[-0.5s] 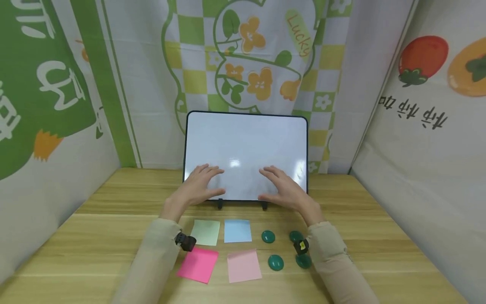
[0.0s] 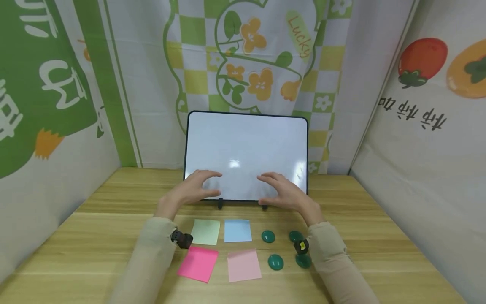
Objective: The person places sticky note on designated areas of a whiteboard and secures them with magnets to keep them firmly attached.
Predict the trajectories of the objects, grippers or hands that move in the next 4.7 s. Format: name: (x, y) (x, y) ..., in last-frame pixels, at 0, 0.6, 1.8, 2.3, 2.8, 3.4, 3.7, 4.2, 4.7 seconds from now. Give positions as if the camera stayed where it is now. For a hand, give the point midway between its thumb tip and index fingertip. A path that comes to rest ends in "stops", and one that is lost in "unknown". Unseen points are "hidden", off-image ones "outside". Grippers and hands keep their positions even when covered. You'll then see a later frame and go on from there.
left hand: (215, 183) (212, 188) (205, 199) (203, 203) (199, 210) (194, 215) (193, 218) stops
right hand: (251, 188) (251, 193) (252, 201) (252, 204) (253, 204) (253, 207) stops

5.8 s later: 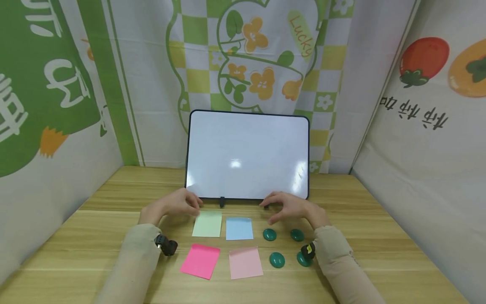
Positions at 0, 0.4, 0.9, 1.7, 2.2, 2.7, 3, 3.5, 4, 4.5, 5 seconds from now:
round green magnet: (270, 235) (270, 235) (270, 235) (270, 235) (270, 235) (270, 235) (270, 235) (270, 235) (270, 236) (270, 234) (270, 224)
right hand: (258, 213) (259, 215) (261, 220) (266, 221) (265, 225) (264, 229) (263, 232) (263, 233) (263, 234) (262, 231) (262, 222)

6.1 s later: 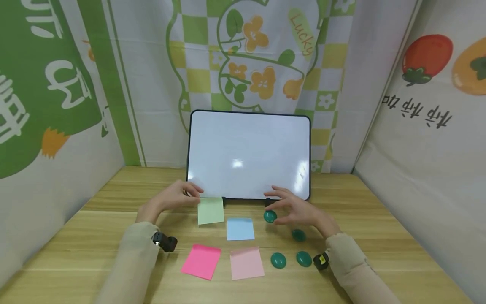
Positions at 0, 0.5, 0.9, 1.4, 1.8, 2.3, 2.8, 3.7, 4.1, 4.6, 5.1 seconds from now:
light green sticky note: (210, 210) (214, 203) (213, 197) (214, 193) (213, 192) (213, 188) (212, 183) (213, 177) (213, 174) stops
round green magnet: (270, 216) (269, 214) (270, 212) (268, 207) (266, 201) (257, 195) (250, 189) (239, 181) (234, 179) (229, 176) (224, 173)
left hand: (194, 200) (196, 194) (195, 188) (195, 185) (194, 185) (195, 181) (194, 176) (195, 168) (195, 166) (196, 165) (198, 162)
right hand: (262, 215) (262, 214) (262, 211) (260, 207) (259, 201) (250, 196) (243, 190) (233, 183) (227, 180) (222, 176) (218, 174)

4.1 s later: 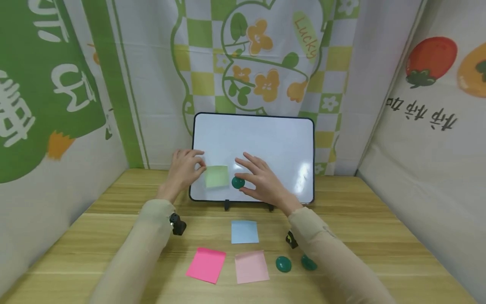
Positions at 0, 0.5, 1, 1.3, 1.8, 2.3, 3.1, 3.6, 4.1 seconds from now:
round green magnet: (238, 182) (233, 178) (228, 176) (226, 173) (226, 170) (223, 165) (218, 162) stops
left hand: (199, 168) (200, 168) (202, 165) (203, 163) (204, 163) (204, 162) (203, 158) stops
right hand: (231, 183) (226, 179) (222, 177) (220, 174) (219, 170) (217, 166) (213, 163) stops

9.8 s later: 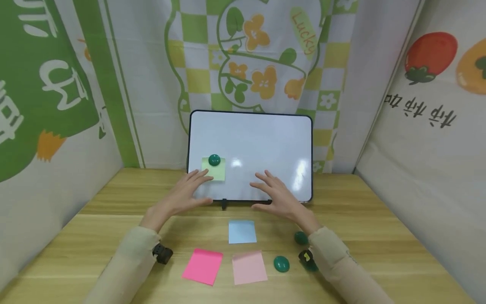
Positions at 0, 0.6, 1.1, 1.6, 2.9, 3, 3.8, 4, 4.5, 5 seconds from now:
left hand: (207, 188) (209, 195) (208, 200) (205, 209) (204, 229) (203, 230) (202, 241) (203, 242) (199, 248) (194, 248)
right hand: (245, 195) (248, 203) (248, 208) (255, 216) (264, 238) (265, 239) (264, 247) unknown

